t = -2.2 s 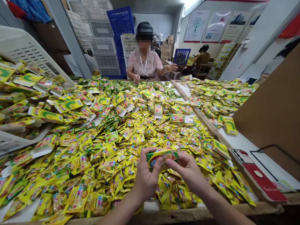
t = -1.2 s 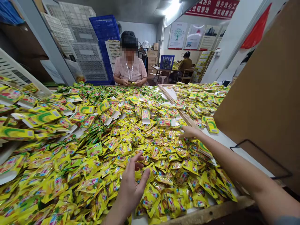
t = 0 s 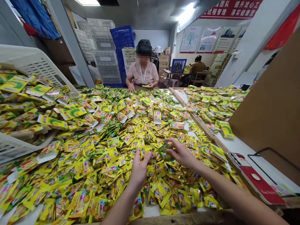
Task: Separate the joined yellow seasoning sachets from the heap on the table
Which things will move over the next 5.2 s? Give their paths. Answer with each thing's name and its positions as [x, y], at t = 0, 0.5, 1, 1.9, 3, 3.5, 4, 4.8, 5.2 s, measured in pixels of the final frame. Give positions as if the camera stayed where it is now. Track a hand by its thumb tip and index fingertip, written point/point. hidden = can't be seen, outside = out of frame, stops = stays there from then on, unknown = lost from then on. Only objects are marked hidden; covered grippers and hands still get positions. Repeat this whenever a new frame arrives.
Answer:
small yellow carton: [178, 126] [178, 126] [178, 126] [180, 144] [161, 171] [167, 176] [165, 171] hidden hidden
stack of green and yellow sachets: [165, 149] [164, 143] [166, 171] [210, 142] [166, 159] [170, 170] hidden hidden hidden
left hand: [149, 151]/[142, 147] [157, 154]/[156, 152] [165, 178]/[161, 165] [177, 152]/[174, 139] [165, 176]/[159, 161] [169, 180]/[165, 165] [163, 170]/[156, 163] [161, 176]/[156, 165] [153, 164]/[154, 160]
right hand: [167, 150]/[163, 144] [167, 151]/[164, 154] [169, 176]/[161, 173] [210, 143]/[207, 140] [171, 162]/[168, 156] [165, 182]/[166, 181] [169, 177]/[163, 177] [188, 123]/[187, 122] [162, 137]/[162, 133]

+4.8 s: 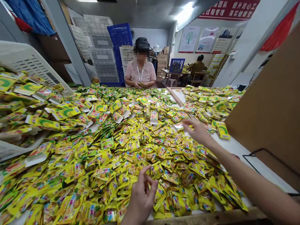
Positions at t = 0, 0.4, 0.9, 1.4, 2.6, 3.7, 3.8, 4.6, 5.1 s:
small yellow carton: hidden hidden hidden [151, 115] [154, 115] [159, 160] [158, 165] [154, 171] [154, 169]
stack of green and yellow sachets: hidden [160, 134] [181, 147] [165, 157] [191, 156] [192, 149] [174, 154] [161, 158] [158, 164]
left hand: [155, 179]/[151, 167] [147, 166]/[148, 162] [147, 139]/[148, 140] [156, 152]/[154, 156] [156, 125]/[156, 121] [165, 169]/[152, 149] [163, 168]/[154, 154] [160, 172]/[152, 159] [159, 173]/[154, 159]
right hand: [183, 124]/[182, 123] [157, 138]/[158, 133] [175, 147]/[176, 149] [159, 160]/[160, 158] [185, 151]/[188, 161] [186, 149]/[191, 140] [172, 156]/[172, 151] [157, 161]/[159, 151] [152, 174]/[155, 178]

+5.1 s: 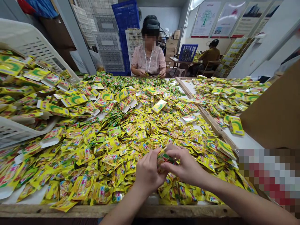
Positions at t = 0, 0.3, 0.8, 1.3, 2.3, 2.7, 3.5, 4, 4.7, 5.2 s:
small yellow carton: [164, 160] [161, 151] [165, 155] [176, 156] hidden hidden hidden hidden hidden hidden
small yellow carton: [159, 106] [159, 106] [159, 106] [159, 106] [159, 106] [159, 106] [161, 103] [168, 135] [170, 165] [168, 161]
stack of green and yellow sachets: hidden hidden hidden hidden [170, 115] [179, 118] [199, 135] [207, 124] [183, 148] hidden
left hand: [168, 164]/[162, 150] [162, 155]/[154, 144] [154, 151]/[155, 149] [168, 155]/[168, 153] [169, 123]/[169, 116] [170, 119]/[168, 119] [172, 106]/[165, 103] [176, 142]/[167, 124] [175, 167]/[168, 151] [172, 167]/[164, 152]
right hand: [160, 165]/[164, 169] [166, 148]/[161, 154] [171, 157]/[174, 143] [190, 147]/[180, 133] [167, 118]/[166, 115] [174, 119]/[174, 117] [197, 134]/[199, 137] [205, 125]/[203, 123] [178, 152]/[182, 145] [174, 155]/[174, 156]

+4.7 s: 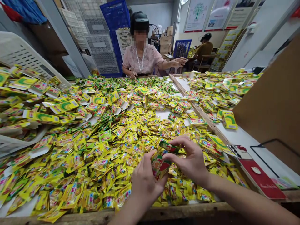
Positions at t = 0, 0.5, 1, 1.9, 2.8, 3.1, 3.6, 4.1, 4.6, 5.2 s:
small yellow carton: [160, 166] [157, 162] [162, 158] [228, 96] hidden hidden hidden hidden hidden hidden
small yellow carton: hidden hidden hidden hidden [155, 106] [155, 106] [155, 106] [158, 105] [162, 121] [157, 159]
stack of green and yellow sachets: hidden hidden hidden hidden [176, 115] [180, 116] [176, 121] [191, 132] [193, 129] [166, 146]
left hand: [163, 168]/[155, 152] [160, 168]/[151, 154] [159, 167]/[156, 152] [141, 167]/[137, 156] [172, 123]/[168, 120] unknown
right hand: [163, 154]/[168, 146] [159, 157]/[160, 157] [154, 171]/[153, 166] [229, 93]/[249, 90] [173, 114]/[174, 113] [176, 114]/[178, 117] [176, 119]/[177, 120] [186, 132]/[187, 133] [190, 128]/[187, 126] [162, 152]/[169, 146]

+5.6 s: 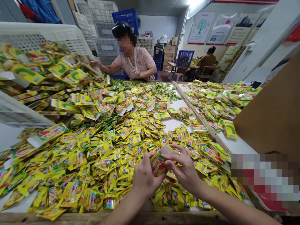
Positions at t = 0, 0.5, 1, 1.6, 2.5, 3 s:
small yellow carton: [159, 162] [163, 159] [206, 118] hidden hidden hidden
pile of empty yellow cartons: hidden hidden [128, 117] [128, 117] [119, 123] [117, 110]
left hand: [165, 168]/[156, 156] [160, 159]/[156, 151] [157, 180]/[156, 164] [135, 174]/[137, 167] [123, 146]/[124, 132] [113, 135]/[114, 124]
right hand: [163, 161]/[161, 161] [167, 160]/[164, 162] [214, 117]/[222, 116] [156, 136]/[155, 124] unknown

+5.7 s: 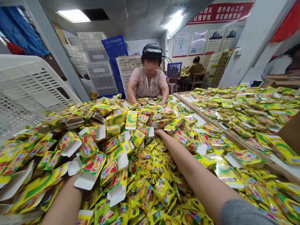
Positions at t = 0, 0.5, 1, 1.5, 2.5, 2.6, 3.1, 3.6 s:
pile of empty yellow cartons: hidden hidden [147, 180] [167, 199] outside outside [134, 171] [111, 163]

